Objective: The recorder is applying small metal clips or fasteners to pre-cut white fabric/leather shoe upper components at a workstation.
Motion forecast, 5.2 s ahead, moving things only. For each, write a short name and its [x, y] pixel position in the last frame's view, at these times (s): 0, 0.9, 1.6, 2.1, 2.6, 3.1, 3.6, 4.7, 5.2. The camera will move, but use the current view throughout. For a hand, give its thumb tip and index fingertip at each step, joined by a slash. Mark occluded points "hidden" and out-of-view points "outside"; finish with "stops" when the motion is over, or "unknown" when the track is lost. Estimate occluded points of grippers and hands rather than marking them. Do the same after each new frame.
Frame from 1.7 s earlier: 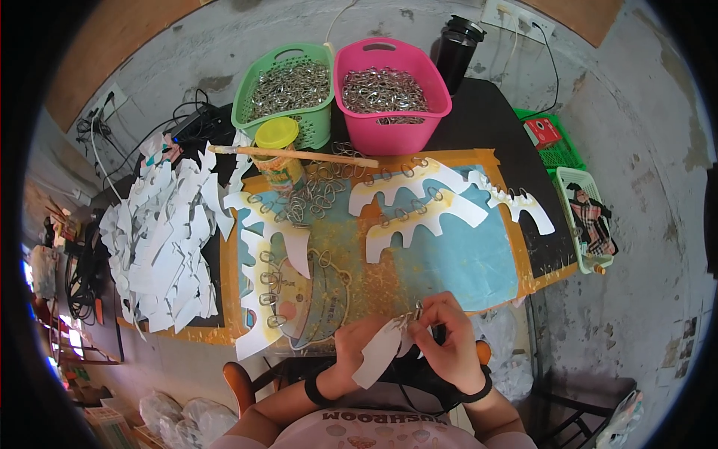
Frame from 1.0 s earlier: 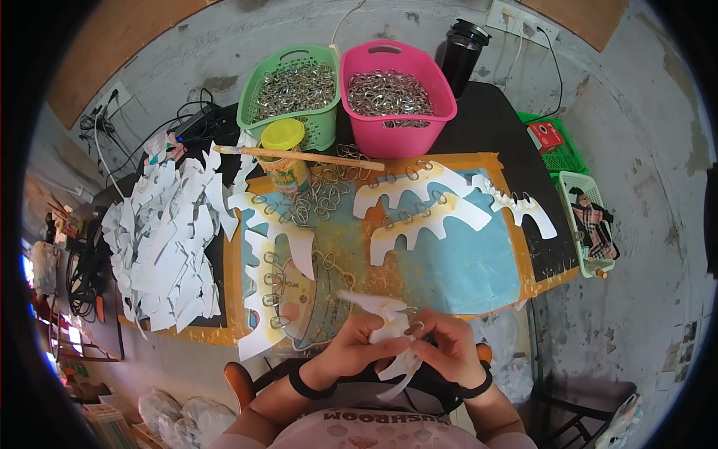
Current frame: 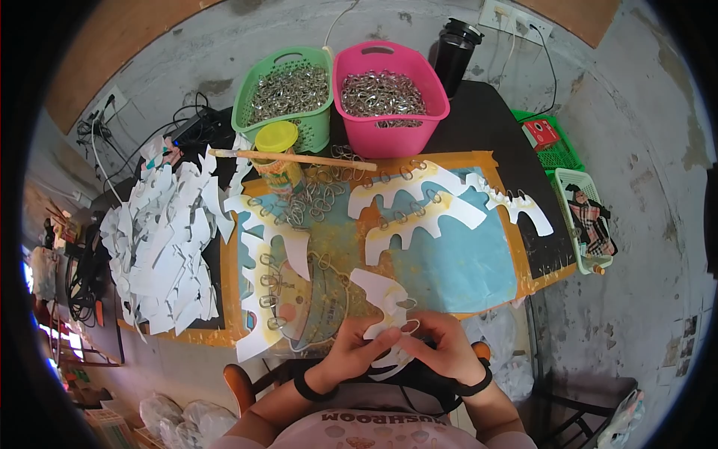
white notched shoe upper piece with metal rings: [393, 319] [392, 340] [390, 342] [398, 332] [386, 309] [385, 306] [391, 300] [404, 292] [383, 309]
left hand: [395, 330]/[403, 335] [387, 323]/[394, 324] [338, 297]/[375, 310] [343, 311]/[381, 309] [398, 341]/[372, 291] [397, 335]/[357, 291] [400, 336]/[377, 305] [399, 335]/[382, 296] [390, 318]/[376, 339]
right hand: [400, 339]/[400, 337] [400, 331]/[403, 339] [407, 329]/[401, 340] [416, 323]/[410, 328] [411, 332]/[410, 324] [409, 329]/[414, 323] [410, 327]/[416, 320] [411, 321]/[425, 297] [405, 327]/[405, 318]

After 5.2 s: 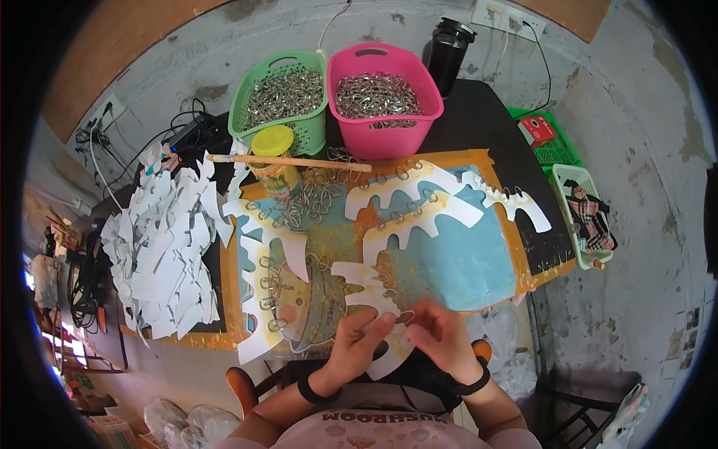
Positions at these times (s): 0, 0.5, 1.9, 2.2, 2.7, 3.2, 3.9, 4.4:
white notched shoe upper piece with metal rings: [383, 309] [390, 320] [366, 292] [395, 289] [382, 292] [407, 317] [402, 307] [413, 300]
left hand: [390, 317]/[376, 338] [383, 315]/[379, 340] [361, 295]/[368, 306] [382, 279]/[390, 287] [363, 301]/[367, 289] [406, 318]/[411, 325] [411, 333]/[412, 330] [419, 336]/[410, 336]
right hand: [405, 326]/[404, 317] [395, 344]/[389, 338] [388, 328]/[389, 331] [409, 322]/[405, 321] [416, 317]/[406, 324] [433, 337]/[418, 335] [423, 341]/[430, 329] [433, 332]/[440, 326]

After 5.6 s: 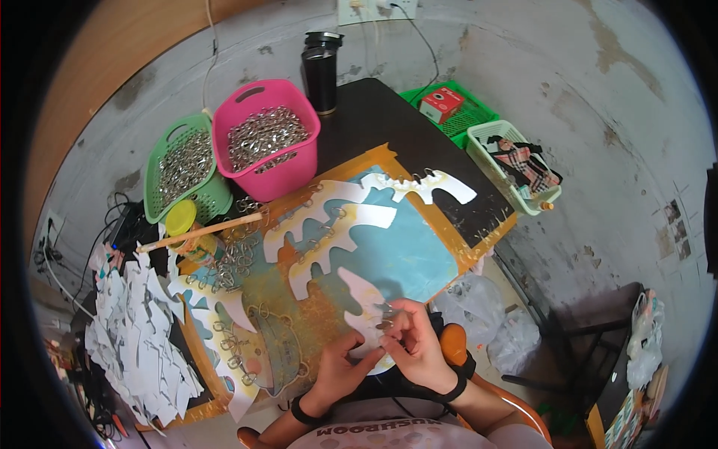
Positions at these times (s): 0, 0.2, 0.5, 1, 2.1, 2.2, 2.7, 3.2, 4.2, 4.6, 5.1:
white notched shoe upper piece with metal rings: [371, 318] [373, 324] [378, 334] [368, 319] [363, 336] [361, 340] [361, 339] [360, 339] [373, 328] [378, 324] [385, 359]
left hand: [379, 353]/[375, 346] [379, 357]/[367, 358] [376, 364]/[365, 362] [365, 347]/[358, 342] [354, 347]/[351, 332] [355, 351]/[357, 338] [353, 346]/[358, 336] [348, 344]/[353, 334] [356, 332]/[345, 312] [375, 347]/[364, 322] [386, 374]/[388, 354]
right hand: [382, 343]/[390, 307] [383, 347]/[387, 305] [373, 354]/[373, 340] [368, 341]/[375, 337] [375, 341]/[382, 358] [376, 343]/[378, 359] [375, 336]/[373, 354] [378, 336]/[374, 357] [381, 341]/[380, 344] [387, 345]/[384, 343] [393, 355]/[394, 350]

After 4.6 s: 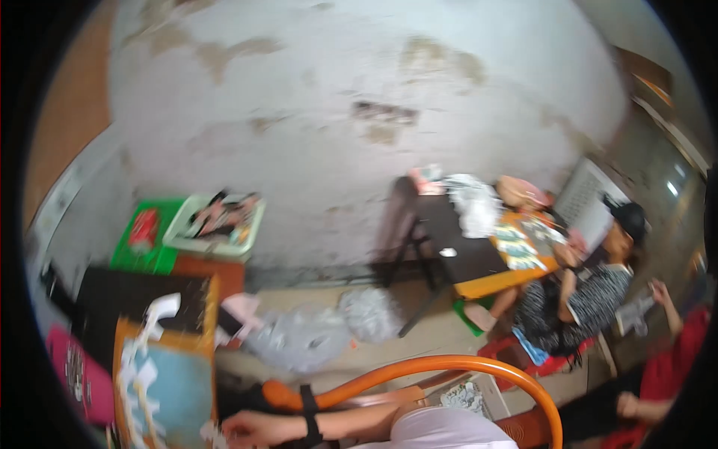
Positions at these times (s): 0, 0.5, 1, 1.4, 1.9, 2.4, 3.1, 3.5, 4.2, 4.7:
white notched shoe upper piece with metal rings: [215, 436] outside outside outside outside outside [209, 448] [212, 445] outside outside
left hand: outside/[219, 440] outside/[240, 447] outside outside outside outside outside outside outside outside
right hand: [229, 444]/[232, 443] [234, 447]/[232, 444] outside outside/[223, 448] outside/[216, 447] outside outside outside outside outside

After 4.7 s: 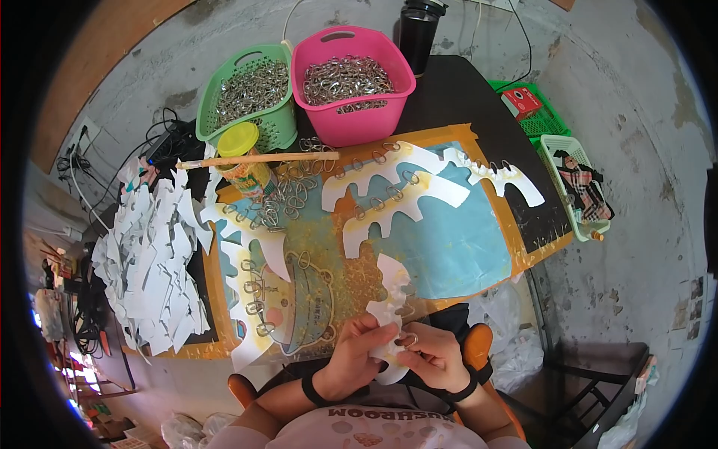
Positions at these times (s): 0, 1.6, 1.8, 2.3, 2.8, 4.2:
white notched shoe upper piece with metal rings: [390, 318] [391, 325] [392, 323] [391, 325] [389, 315] [520, 191]
left hand: [386, 327]/[388, 330] [396, 331]/[399, 332] [397, 331]/[399, 330] [399, 334]/[399, 333] [420, 354]/[412, 340] [382, 326]/[384, 321]
right hand: [396, 356]/[397, 350] [434, 313]/[414, 330] [429, 323]/[412, 324] [414, 335]/[415, 336] [420, 331]/[412, 316] unknown

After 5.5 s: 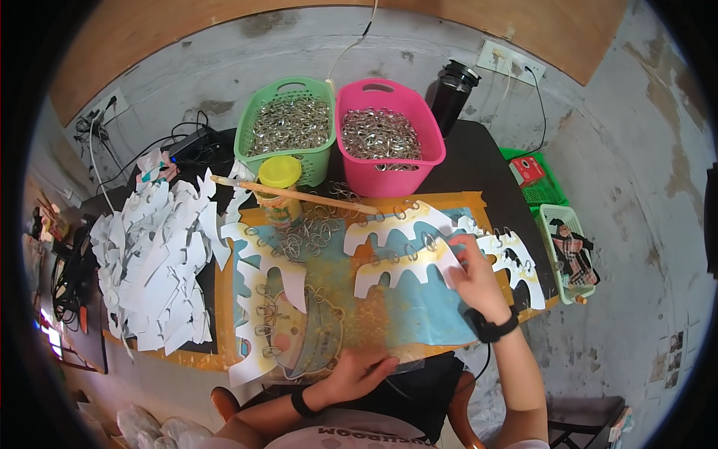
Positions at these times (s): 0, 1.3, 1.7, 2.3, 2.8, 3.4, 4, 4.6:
white notched shoe upper piece with metal rings: [413, 264] [376, 326] [378, 325] [388, 325] stops
left hand: [392, 361]/[387, 368] [392, 357]/[387, 357] [389, 359]/[385, 349] [411, 347]/[424, 330] [406, 351]/[414, 344] [404, 355]/[409, 351] [408, 352]/[416, 344] [404, 355]/[409, 353]
right hand: [452, 271]/[454, 244] [413, 346]/[413, 338] [414, 344]/[416, 337] [425, 348]/[427, 343] [426, 356]/[424, 351] [426, 347]/[420, 336] [427, 350]/[425, 348] [424, 344]/[420, 338]

